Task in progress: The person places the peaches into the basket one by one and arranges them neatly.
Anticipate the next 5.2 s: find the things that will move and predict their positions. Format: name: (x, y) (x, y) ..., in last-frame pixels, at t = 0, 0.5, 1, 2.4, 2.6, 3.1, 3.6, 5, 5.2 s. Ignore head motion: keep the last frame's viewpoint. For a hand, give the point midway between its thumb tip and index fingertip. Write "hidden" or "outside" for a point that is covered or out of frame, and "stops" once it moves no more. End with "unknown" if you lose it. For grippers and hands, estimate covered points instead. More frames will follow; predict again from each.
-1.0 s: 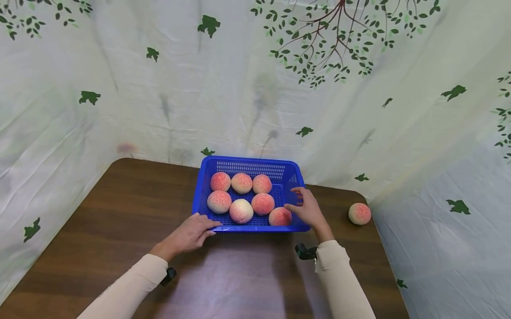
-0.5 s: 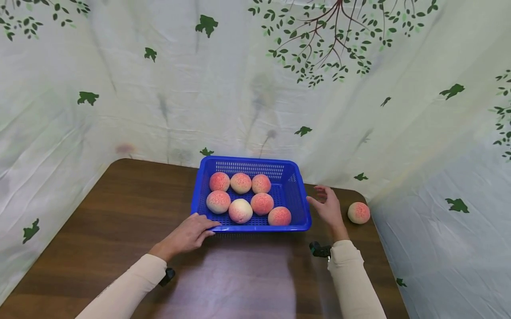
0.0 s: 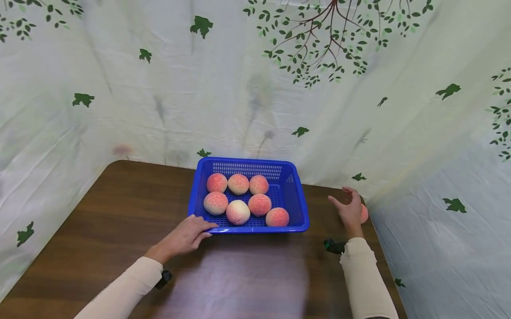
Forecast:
pink and cream peach: (360, 214) (355, 213) (355, 213) (341, 210) (338, 207) (327, 198) (309, 190) (278, 189) (276, 189)
right hand: (329, 192) (348, 202) (346, 210) (334, 203) (330, 199) (319, 189) (302, 181) (269, 182) (267, 182)

